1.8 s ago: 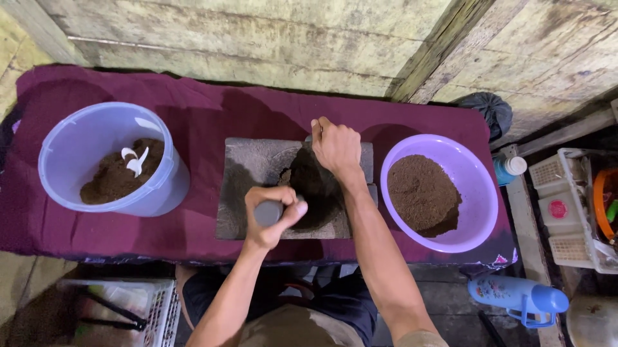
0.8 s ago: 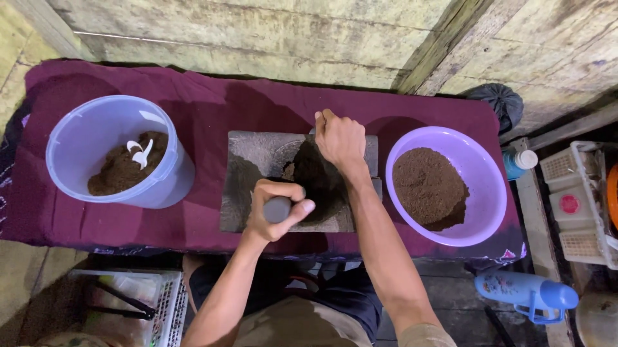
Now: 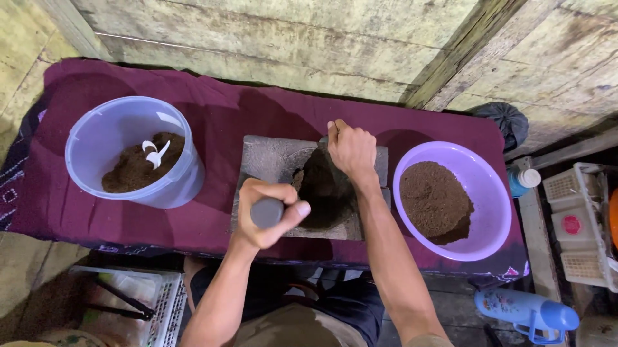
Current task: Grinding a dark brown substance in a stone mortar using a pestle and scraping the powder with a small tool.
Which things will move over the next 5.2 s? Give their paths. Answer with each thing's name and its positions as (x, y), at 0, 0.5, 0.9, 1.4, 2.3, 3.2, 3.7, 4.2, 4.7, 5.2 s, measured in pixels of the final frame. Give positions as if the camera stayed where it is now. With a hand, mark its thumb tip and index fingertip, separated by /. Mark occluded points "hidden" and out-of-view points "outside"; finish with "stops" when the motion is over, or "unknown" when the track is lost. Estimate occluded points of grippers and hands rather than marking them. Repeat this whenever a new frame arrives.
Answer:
dark cylindrical pestle: (272, 210) (301, 209) (279, 221) (298, 244) (280, 205) (279, 202) (281, 209) (280, 201) (277, 204) (287, 213)
left hand: (305, 204)/(281, 223) (331, 210)/(312, 227) (318, 220)/(292, 237) (335, 245)/(311, 258) (316, 201)/(294, 219) (306, 198)/(288, 213) (310, 208)/(290, 221) (311, 199)/(292, 214) (303, 195)/(288, 214) (317, 211)/(296, 225)

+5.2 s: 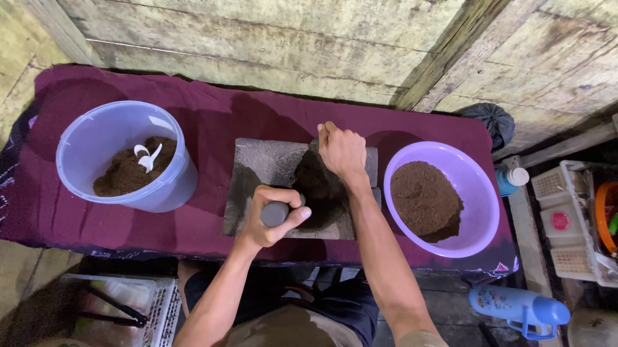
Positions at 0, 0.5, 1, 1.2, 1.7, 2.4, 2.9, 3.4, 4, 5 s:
dark cylindrical pestle: (279, 211) (280, 216) (269, 206) (261, 214) (271, 191) (272, 160) (272, 142) (268, 144) (271, 143) (268, 139)
small metal spoon: (315, 145) (315, 144) (315, 143) (315, 143) (315, 144) (315, 142) hidden hidden (320, 123) (291, 178)
left hand: (309, 209)/(289, 223) (308, 213)/(291, 227) (294, 201)/(277, 217) (294, 207)/(273, 224) (295, 181)/(286, 195) (279, 131)/(270, 149) (285, 111)/(276, 121) (282, 122)/(274, 133) stops
right hand: (321, 129)/(327, 138) (320, 128)/(326, 137) (320, 128)/(326, 137) (320, 128)/(326, 137) (318, 128)/(325, 138) (319, 126)/(325, 136) (318, 121)/(324, 134) (315, 123)/(322, 135) (320, 116)/(322, 123) (290, 187)/(291, 180)

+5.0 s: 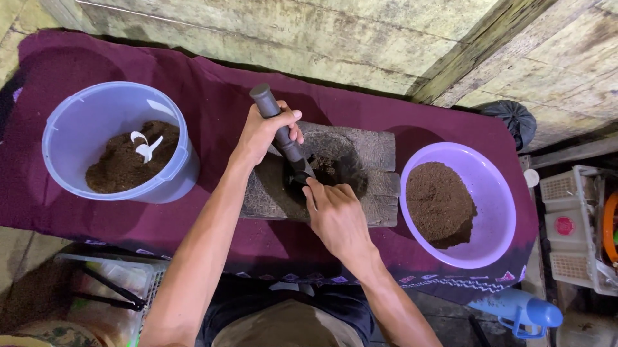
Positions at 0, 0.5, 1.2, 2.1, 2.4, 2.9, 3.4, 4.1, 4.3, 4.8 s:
dark cylindrical pestle: (285, 138) (285, 143) (282, 143) (284, 141) (283, 142) (281, 143) (282, 143) (260, 141) (258, 142) (256, 136)
small metal spoon: (307, 182) (322, 196) (335, 160) (359, 169) (347, 169) (329, 168) (334, 166) (338, 166) (342, 178) (349, 174)
left hand: (303, 116)/(292, 128) (303, 117)/(293, 130) (302, 117)/(292, 130) (301, 117)/(291, 129) (302, 117)/(294, 129) (300, 118)/(291, 130) (300, 118)/(289, 130) (244, 105)/(240, 119) (231, 105)/(230, 118) (222, 101)/(223, 114)
right hand: (306, 192)/(308, 184) (326, 200)/(315, 200) (335, 158)/(325, 159) (360, 165)/(371, 179) (344, 173)/(345, 169) (335, 175)/(344, 176) (337, 166)/(331, 166) (336, 161)/(332, 165) (346, 172)/(347, 181) (350, 173)/(353, 183)

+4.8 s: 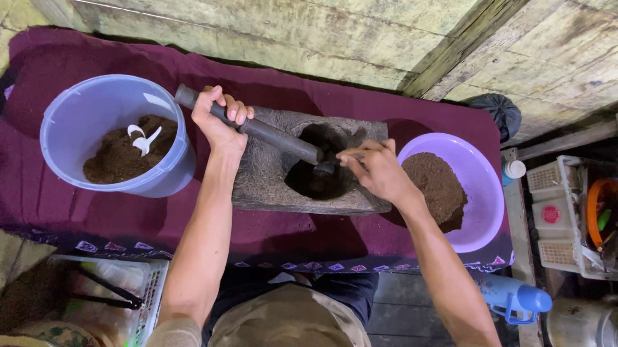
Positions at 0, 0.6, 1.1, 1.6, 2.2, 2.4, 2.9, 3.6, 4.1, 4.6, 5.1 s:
small metal spoon: (343, 161) (329, 159) (345, 169) (350, 171) (373, 153) (360, 145) (357, 157) (372, 154) stops
right hand: (344, 160)/(347, 170) (333, 161)/(324, 158) (353, 168)/(345, 170) (359, 170)/(352, 174) (386, 155)/(373, 154) (368, 148)/(359, 148) (364, 158)/(354, 161) (387, 152)/(373, 157) (385, 155)/(368, 161) (379, 156)/(359, 161) (390, 155)/(376, 160)

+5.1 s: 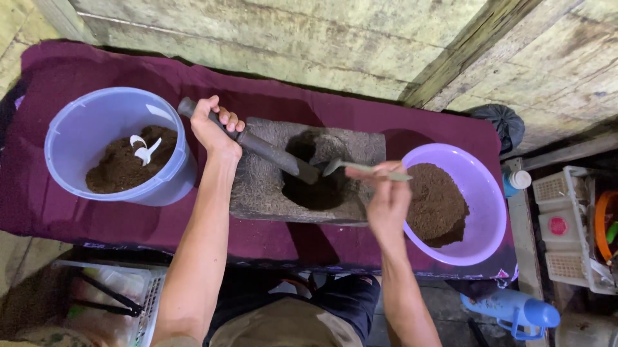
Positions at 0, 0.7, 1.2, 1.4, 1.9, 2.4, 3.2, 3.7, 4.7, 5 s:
dark cylindrical pestle: (250, 142) (250, 142) (250, 141) (250, 142) (251, 142) (251, 139) (258, 132) stops
left hand: (216, 99)/(216, 112) (216, 101)/(214, 112) (217, 99)/(216, 111) (217, 100)/(216, 112) (218, 99)/(217, 111) (218, 97)/(218, 109) (214, 74)/(213, 87) (218, 76)/(216, 83) (222, 74)/(216, 89) (219, 80)/(215, 88)
right hand: (385, 168)/(372, 173) (398, 169)/(382, 171) (387, 171)/(375, 175) (388, 175)/(375, 178) (398, 179)/(379, 178) (386, 173)/(369, 175) (374, 174)/(363, 175) (396, 172)/(381, 174) (379, 171)/(372, 178) (394, 175)/(376, 178)

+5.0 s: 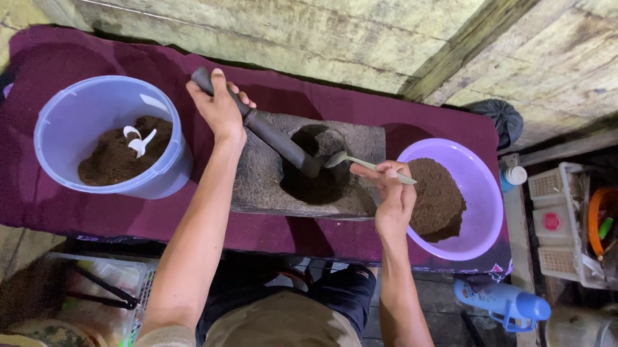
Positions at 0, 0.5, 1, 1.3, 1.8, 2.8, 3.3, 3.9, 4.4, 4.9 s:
small metal spoon: (369, 166) (368, 166) (375, 165) (376, 163) (361, 165) (365, 165) (353, 167) (360, 161) (352, 166) (335, 172)
left hand: (217, 69)/(213, 78) (194, 80)/(189, 86) (195, 76)/(188, 81) stops
right hand: (396, 170)/(378, 173) (393, 173)/(377, 174) (403, 174)/(389, 175) (408, 173)/(392, 172) (388, 168)/(372, 172) (396, 172)/(379, 171) (380, 168)/(363, 169) (388, 162)/(372, 163) (371, 164)/(355, 168) (345, 174)/(336, 172)

